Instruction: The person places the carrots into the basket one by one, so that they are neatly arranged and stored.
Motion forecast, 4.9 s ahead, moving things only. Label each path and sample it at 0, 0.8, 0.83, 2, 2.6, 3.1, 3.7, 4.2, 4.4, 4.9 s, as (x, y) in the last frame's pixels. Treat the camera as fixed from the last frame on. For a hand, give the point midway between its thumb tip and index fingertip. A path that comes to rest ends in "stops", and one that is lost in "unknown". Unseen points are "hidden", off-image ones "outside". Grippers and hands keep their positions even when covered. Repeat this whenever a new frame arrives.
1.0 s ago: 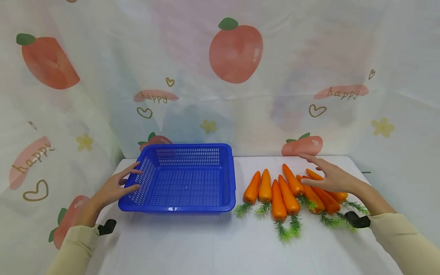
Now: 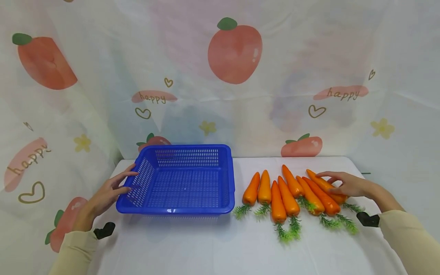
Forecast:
orange toy carrot: (327, 187) (327, 187) (327, 187) (331, 171) (330, 149) (317, 142) (284, 136) (245, 136) (230, 138) (196, 147)
right hand: (328, 184) (326, 184) (326, 184) (329, 166) (330, 144) (318, 137) (285, 133) (246, 133) (231, 135) (198, 145)

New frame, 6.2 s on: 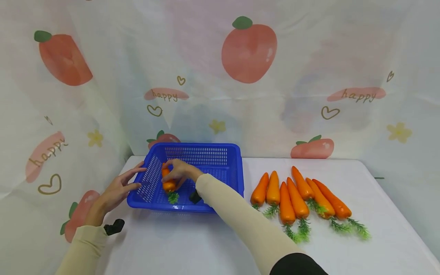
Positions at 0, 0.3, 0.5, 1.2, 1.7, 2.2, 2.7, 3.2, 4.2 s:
right hand: (171, 174) (170, 175) (170, 176) (169, 176) (170, 174) (171, 170) (189, 160) (229, 156) (310, 163)

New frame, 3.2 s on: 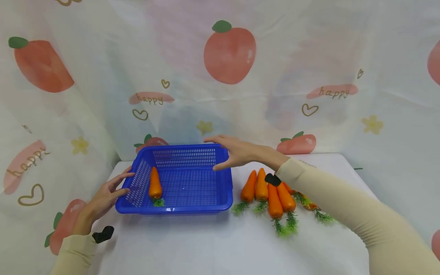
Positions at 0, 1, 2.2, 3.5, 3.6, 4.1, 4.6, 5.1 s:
dark orange toy carrot: (314, 189) (314, 189) (314, 189) (317, 189) (317, 189) (319, 190) (324, 185) (329, 170)
right hand: (216, 155) (293, 158) (314, 177) (317, 184) (317, 184) (316, 185) (318, 179) (323, 162)

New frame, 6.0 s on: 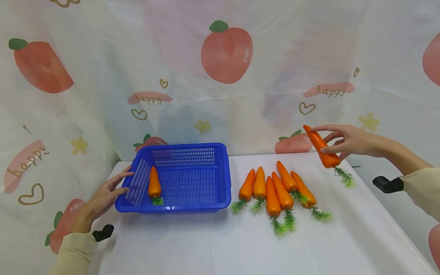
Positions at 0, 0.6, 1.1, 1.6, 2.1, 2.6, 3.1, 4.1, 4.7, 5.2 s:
dark orange toy carrot: (322, 148) (297, 143) (265, 142) (238, 144) (214, 148) (192, 158) (175, 170) (163, 182) stops
right hand: (323, 142) (298, 136) (266, 137) (239, 139) (215, 143) (192, 153) (176, 165) (165, 175) stops

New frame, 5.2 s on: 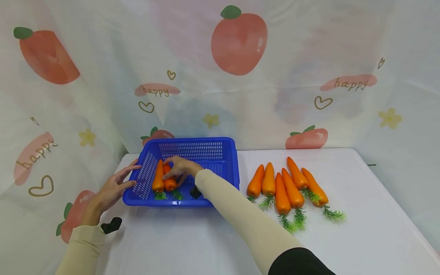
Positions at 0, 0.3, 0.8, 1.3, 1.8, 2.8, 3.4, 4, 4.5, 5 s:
right hand: (171, 171) (172, 169) (171, 165) (171, 154) (197, 146) (277, 147) (314, 156) (317, 166) (319, 176) (317, 182)

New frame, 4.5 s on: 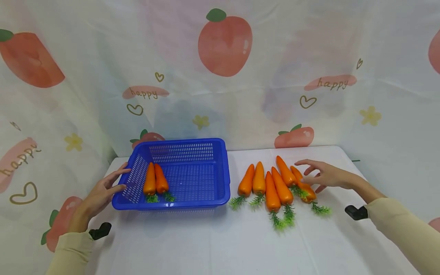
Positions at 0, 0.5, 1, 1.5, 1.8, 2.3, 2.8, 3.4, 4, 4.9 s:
orange toy carrot: (303, 185) (304, 185) (303, 185) (303, 185) (303, 185) (306, 186) (311, 177) (319, 145) (318, 134) (258, 128)
right hand: (306, 172) (305, 179) (304, 179) (304, 180) (304, 179) (306, 180) (311, 170) (323, 140) (323, 129) (262, 123)

